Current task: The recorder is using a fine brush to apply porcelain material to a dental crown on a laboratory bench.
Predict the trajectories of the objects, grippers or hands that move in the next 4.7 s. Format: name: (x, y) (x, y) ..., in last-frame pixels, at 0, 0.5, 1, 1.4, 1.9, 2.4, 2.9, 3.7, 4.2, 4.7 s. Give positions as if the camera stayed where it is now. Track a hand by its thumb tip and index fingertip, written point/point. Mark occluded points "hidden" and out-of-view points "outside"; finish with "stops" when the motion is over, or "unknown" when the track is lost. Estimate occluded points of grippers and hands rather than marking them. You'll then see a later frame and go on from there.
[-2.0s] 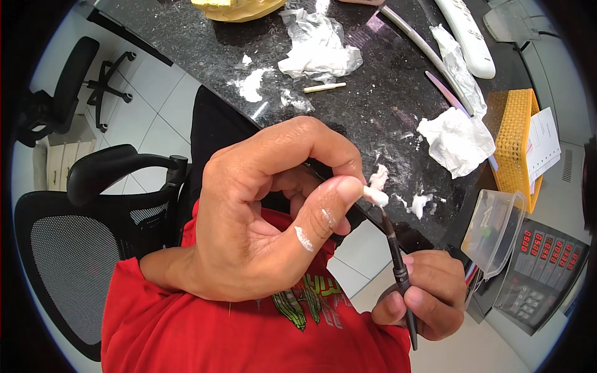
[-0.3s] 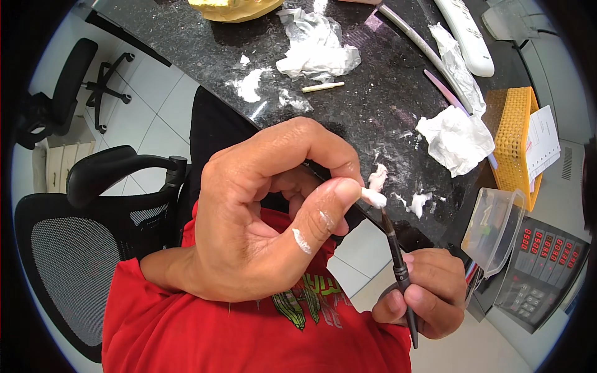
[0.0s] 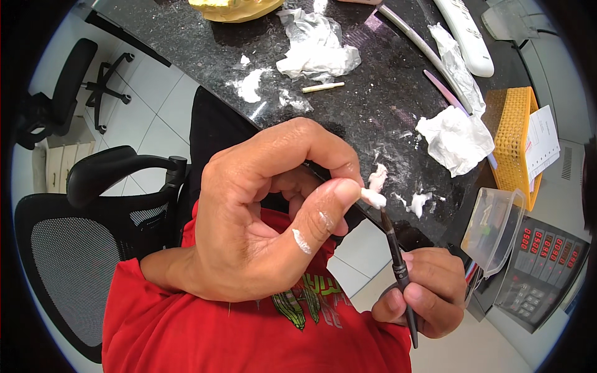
white dental crown on a pin: (373, 198) (371, 199) (363, 190) (359, 191) (359, 193) (370, 195) (366, 192) (224, 161) (271, 125) (301, 139)
black fine brush: (400, 272) (456, 287) (456, 261) (448, 262) (450, 265) (438, 281) (536, 278) hidden (441, 185) (470, 214)
left hand: (350, 187)/(341, 181) (349, 184)/(344, 179) (346, 178)/(334, 171) (340, 178)/(330, 171) (339, 176)/(328, 170) (350, 181)/(340, 175) (347, 178)/(343, 176) (199, 145)/(212, 148) (248, 121)/(250, 143) (261, 130)/(269, 149)
right hand: (384, 290)/(415, 286) (419, 306)/(462, 288) (452, 261)/(469, 252) (445, 259)/(455, 252) (444, 258)/(459, 255) (416, 295)/(443, 287) (533, 307)/(545, 267) unknown

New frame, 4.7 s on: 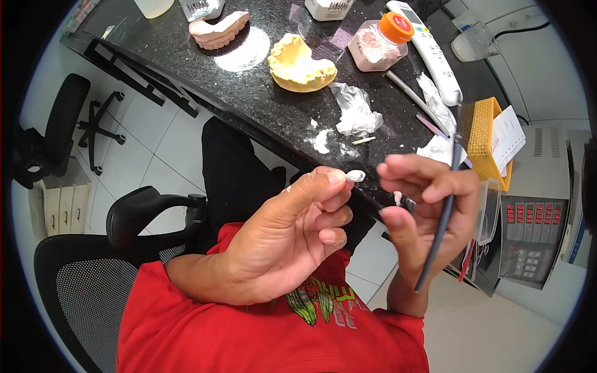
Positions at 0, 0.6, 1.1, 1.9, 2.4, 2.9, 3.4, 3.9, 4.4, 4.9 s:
white dental crown on a pin: (355, 175) (369, 186) (373, 189) (404, 202) (392, 195) (380, 185) (389, 230) (387, 203) (381, 205) (378, 208)
black fine brush: (450, 198) (431, 183) (432, 183) (435, 169) (465, 192) (480, 244) (455, 246) (444, 243) stops
left hand: (330, 172)/(335, 183) (341, 181)/(350, 185) (349, 178)/(359, 190) (378, 202)/(391, 219) (380, 204)/(382, 213) (369, 199)/(377, 197) (379, 232)/(368, 229) (372, 203)/(371, 192) (366, 203)/(367, 193) (361, 203)/(363, 194)
right hand: (377, 214)/(430, 187) (357, 202)/(416, 185) (365, 198)/(416, 192) (405, 214)/(440, 184) (457, 237)/(453, 176) (493, 268)/(466, 225) (454, 236)/(456, 221) (431, 237)/(445, 232) (432, 241)/(449, 234) (429, 248)/(447, 236)

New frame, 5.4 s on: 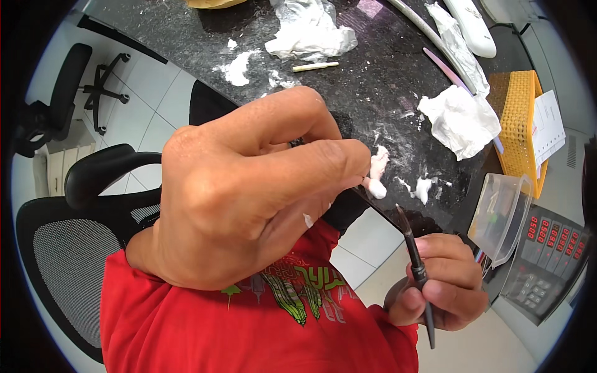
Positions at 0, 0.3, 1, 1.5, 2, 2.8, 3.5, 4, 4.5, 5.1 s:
white dental crown on a pin: (376, 188) (378, 186) (355, 175) (358, 176) (360, 176) (363, 176) (381, 184) (378, 182) (371, 178) (369, 176)
black fine brush: (419, 273) (410, 270) (390, 265) (396, 265) (398, 265) (397, 264) (411, 268) (409, 265) (406, 264) (400, 262)
left hand: (332, 172)/(355, 158) (329, 172)/(354, 150) (318, 169)/(328, 135) (312, 168)/(329, 139) unknown
right hand: (395, 289)/(430, 280) (390, 289)/(424, 279) (365, 277)/(403, 270) (371, 279)/(408, 271) (373, 277)/(409, 271) (375, 275)/(411, 270) (389, 278)/(424, 273) (379, 279)/(419, 269) (383, 274)/(418, 270) (371, 279)/(410, 265)

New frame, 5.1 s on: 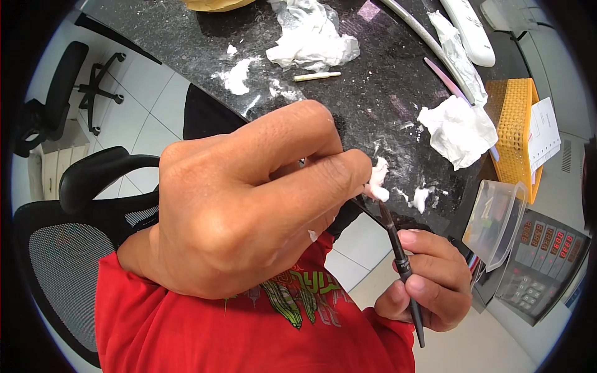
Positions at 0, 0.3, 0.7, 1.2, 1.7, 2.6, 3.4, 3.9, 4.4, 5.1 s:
black fine brush: (405, 270) (404, 270) (407, 271) (411, 273) (411, 272) (446, 274) (410, 272) (408, 272) (399, 274) (393, 272)
left hand: (335, 179)/(356, 160) (336, 179)/(357, 160) (330, 182)/(355, 164) (327, 181)/(357, 165) (331, 183)/(357, 165) (357, 169)/(375, 154) (373, 186)/(390, 169) (355, 181)/(369, 165) (342, 179)/(363, 170) (325, 165)/(348, 154)
right hand: (378, 287)/(414, 273) (378, 285)/(413, 275) (378, 289)/(416, 275) (387, 286)/(422, 278) (387, 288)/(422, 274) (418, 299)/(448, 285) (389, 286)/(422, 279) (386, 286)/(417, 279) (378, 284)/(409, 281) (375, 285)/(406, 281)

